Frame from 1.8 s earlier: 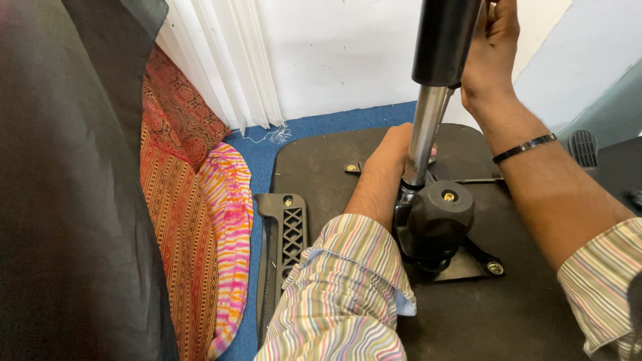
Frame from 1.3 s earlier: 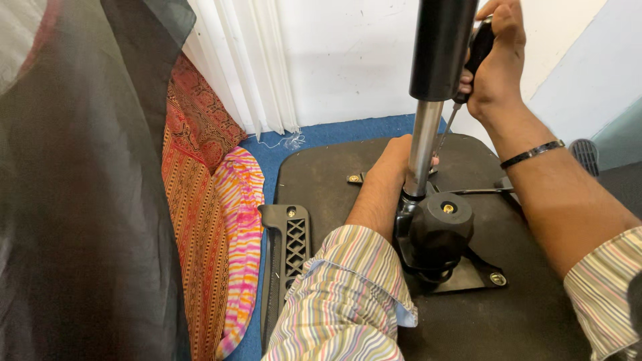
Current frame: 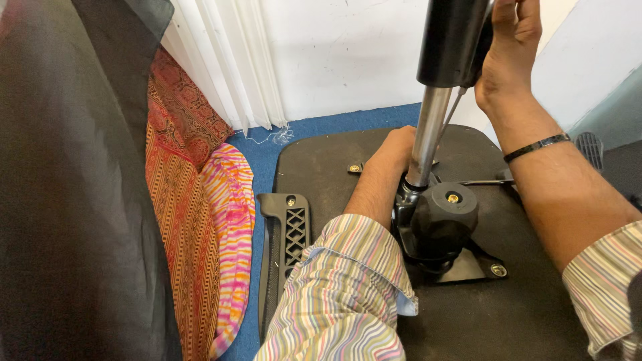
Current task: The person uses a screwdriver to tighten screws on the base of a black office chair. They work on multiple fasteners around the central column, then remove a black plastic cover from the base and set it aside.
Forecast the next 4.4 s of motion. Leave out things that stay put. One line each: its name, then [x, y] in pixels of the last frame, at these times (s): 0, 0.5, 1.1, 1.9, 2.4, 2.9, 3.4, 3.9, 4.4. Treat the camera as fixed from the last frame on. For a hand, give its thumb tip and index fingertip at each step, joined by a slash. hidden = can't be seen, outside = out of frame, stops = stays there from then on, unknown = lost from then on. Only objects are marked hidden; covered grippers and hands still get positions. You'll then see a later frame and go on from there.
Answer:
right hand: [504, 8]/[492, 3] [489, 5]/[475, 10] [505, 3]/[493, 17] [512, 2]/[500, 12] [509, 1]/[501, 24] [479, 9]/[477, 28] outside/[494, 18] outside/[483, 27] [498, 0]/[496, 21]

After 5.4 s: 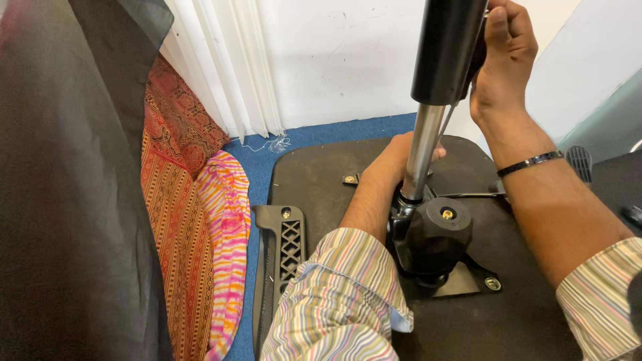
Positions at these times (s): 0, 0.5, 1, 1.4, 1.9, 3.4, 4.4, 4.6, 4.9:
black-handled screwdriver: [464, 88] [472, 62] [471, 74] [470, 63] [471, 67] [471, 61] [469, 58] [468, 62] [464, 74]
left hand: [443, 154]/[435, 147] [456, 111]/[441, 109] [455, 129]/[452, 112] [447, 141]/[440, 130] [443, 150]/[432, 140] [428, 139]/[435, 146] [446, 137]/[433, 129] [445, 141]/[425, 137] [447, 143]/[432, 134]
right hand: [499, 11]/[479, 18] [498, 15]/[471, 31] [503, 16]/[477, 31] [502, 9]/[479, 29] [496, 19]/[472, 42] [489, 17]/[476, 25] [497, 13]/[479, 29] [482, 15]/[465, 31] [481, 14]/[473, 34]

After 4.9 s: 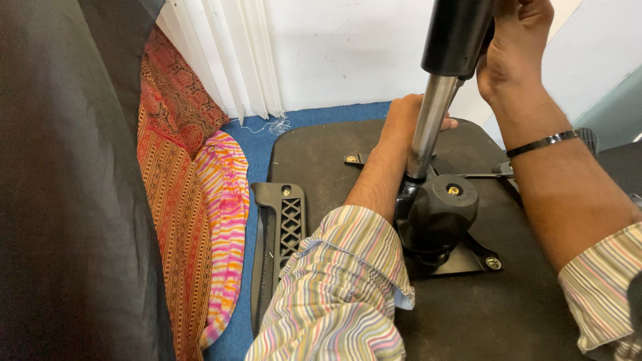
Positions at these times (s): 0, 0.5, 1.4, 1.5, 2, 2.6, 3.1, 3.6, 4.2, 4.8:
black-handled screwdriver: [480, 52] [484, 45] [484, 47] [482, 48] [484, 39] [485, 43] [482, 51] [483, 47] [487, 46] [477, 61]
left hand: [456, 127]/[441, 117] [451, 131]/[437, 120] [447, 135]/[438, 126] [445, 135]/[438, 126] [445, 138]/[436, 134] [441, 115]/[443, 124] [435, 139]/[427, 134] [445, 142]/[439, 137] [447, 135]/[436, 125] [437, 123]/[437, 129]
right hand: outside/[492, 9] outside/[497, 2] [499, 4]/outside outside/[491, 6] outside/[493, 13] outside/[493, 18] outside/[492, 17] outside/[494, 6] outside/[498, 1] outside/[496, 10]

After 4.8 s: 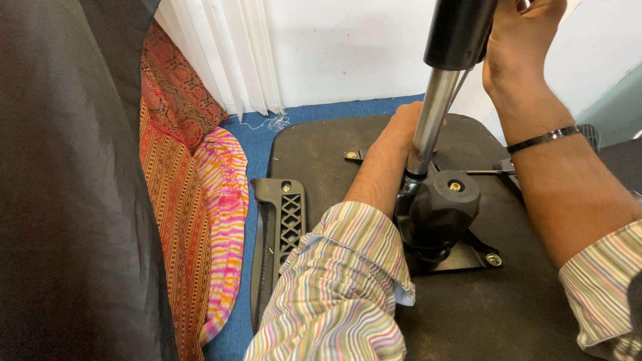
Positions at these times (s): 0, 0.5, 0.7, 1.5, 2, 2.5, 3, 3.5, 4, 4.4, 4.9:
black-handled screwdriver: [480, 56] [480, 56] [481, 55] [484, 48] [487, 42] [487, 47] [482, 50] [486, 45] [483, 48] [481, 48] [478, 59]
left hand: [438, 119]/[438, 126] [441, 125]/[441, 130] [448, 126]/[441, 124] [445, 132]/[438, 131] [449, 135]/[441, 126] [444, 126]/[441, 130] [443, 127]/[435, 128] [444, 129]/[440, 127] [434, 132]/[435, 135] [435, 127]/[438, 134] [429, 124]/[432, 133]
right hand: outside/[499, 4] outside outside outside/[491, 5] outside outside outside/[492, 6] outside outside/[488, 4] outside/[487, 4] outside/[492, 20]

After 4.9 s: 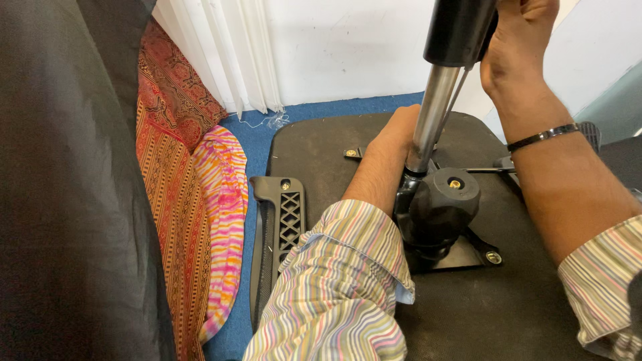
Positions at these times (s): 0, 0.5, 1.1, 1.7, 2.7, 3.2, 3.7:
black-handled screwdriver: [480, 55] [498, 46] [499, 60] hidden [535, 32] outside outside
left hand: [429, 122]/[432, 130] [436, 131]/[440, 139] [426, 124]/[427, 129] [425, 75]/[419, 60] [468, 59]/[469, 46] [529, 68]/[534, 61] [559, 86]/[555, 82]
right hand: outside/[494, 16] outside outside/[540, 6] [430, 66]/[431, 59] [503, 35]/[518, 37] outside outside

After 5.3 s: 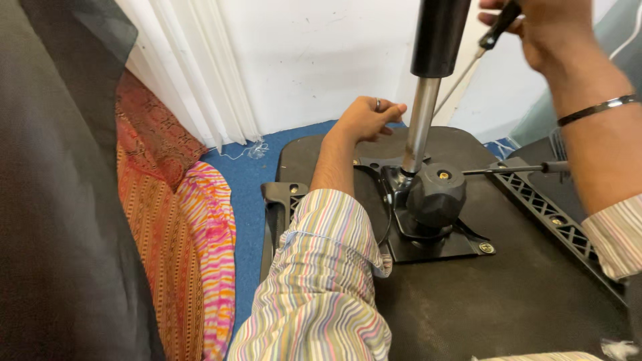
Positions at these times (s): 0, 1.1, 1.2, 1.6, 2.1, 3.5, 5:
black-handled screwdriver: [485, 44] [363, 97] [361, 98] [354, 99] [371, 97] [359, 95] [362, 96]
left hand: [403, 108]/[399, 116] [352, 151]/[351, 149] [350, 152]/[349, 150] [348, 153]/[346, 154] [360, 151]/[356, 151] [351, 153]/[344, 154] [359, 144]/[355, 140]
right hand: outside [365, 44]/[372, 39] [362, 47]/[372, 42] [357, 49]/[360, 23] [398, 32]/[386, 51] [388, 31]/[372, 43] [385, 38]/[375, 53]

